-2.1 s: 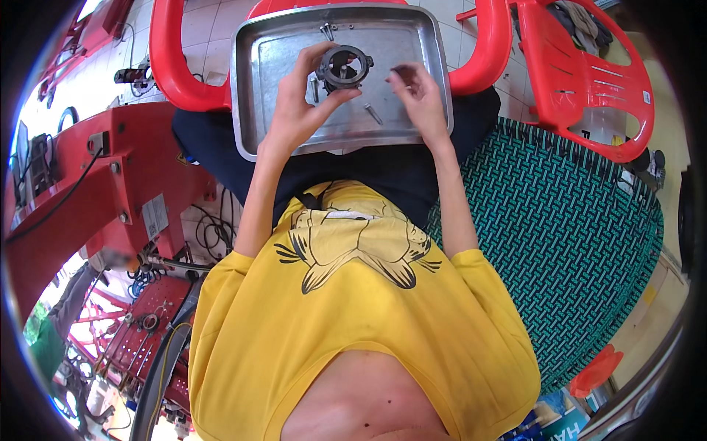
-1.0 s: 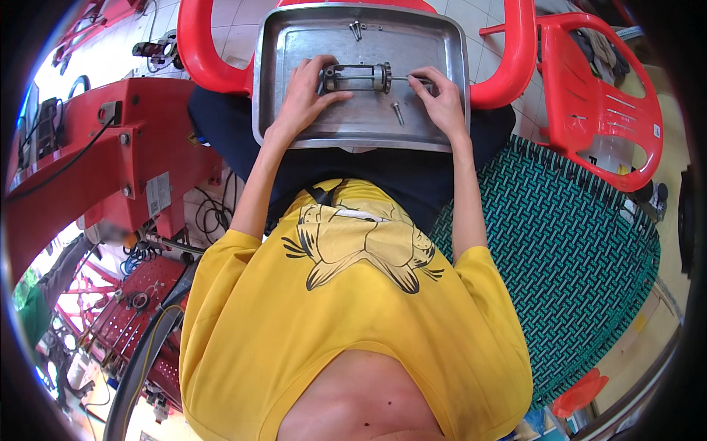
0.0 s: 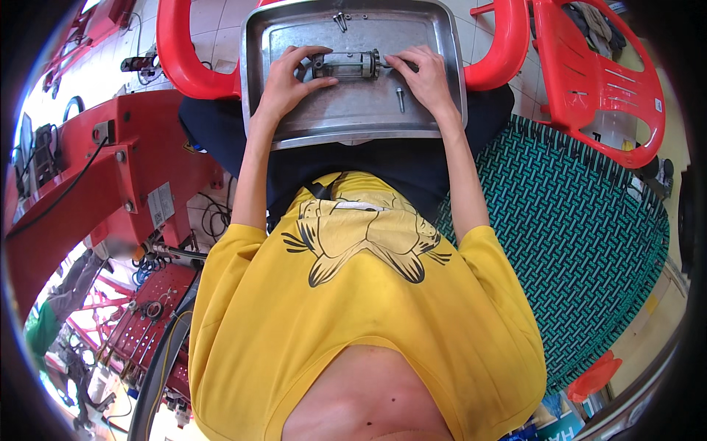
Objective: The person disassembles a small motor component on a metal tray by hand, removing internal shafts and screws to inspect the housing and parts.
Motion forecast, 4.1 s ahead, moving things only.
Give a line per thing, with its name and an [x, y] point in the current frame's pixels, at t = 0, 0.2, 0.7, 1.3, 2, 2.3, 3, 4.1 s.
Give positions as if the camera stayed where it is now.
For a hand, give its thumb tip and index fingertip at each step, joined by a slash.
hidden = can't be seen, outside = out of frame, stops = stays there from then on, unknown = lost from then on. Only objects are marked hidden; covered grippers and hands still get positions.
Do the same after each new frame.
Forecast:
right hand: [388, 60]/[392, 58] [388, 62]/[395, 59] [385, 65]/[390, 56] [390, 64]/[399, 51] [392, 58]/[397, 54] [390, 63]/[397, 57] [418, 61]/[429, 48] [409, 55]/[412, 46]

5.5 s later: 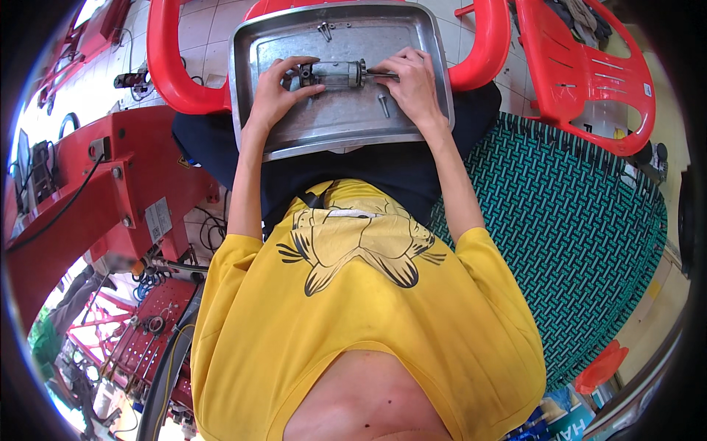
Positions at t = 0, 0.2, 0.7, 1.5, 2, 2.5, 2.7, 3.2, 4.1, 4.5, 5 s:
thin metal shaft: [386, 74] [386, 71] [385, 71] [388, 73] [385, 58] [387, 67] [386, 71] [390, 70] [387, 75] [389, 73] [390, 68]
right hand: [378, 78]/[376, 68] [377, 73]/[378, 60] [377, 74]/[373, 56] [378, 75]/[374, 51] [380, 62]/[378, 43] [377, 69]/[376, 51] [381, 74]/[378, 57] [377, 68]/[376, 49] [378, 76]/[374, 53] [382, 76]/[376, 54] [379, 65]/[378, 53]

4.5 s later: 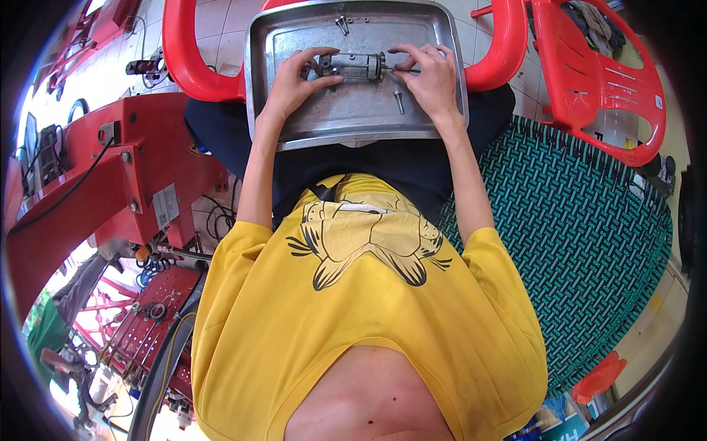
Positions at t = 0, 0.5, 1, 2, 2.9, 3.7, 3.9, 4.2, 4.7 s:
right hand: [398, 72]/[393, 50] [396, 61]/[396, 50] stops

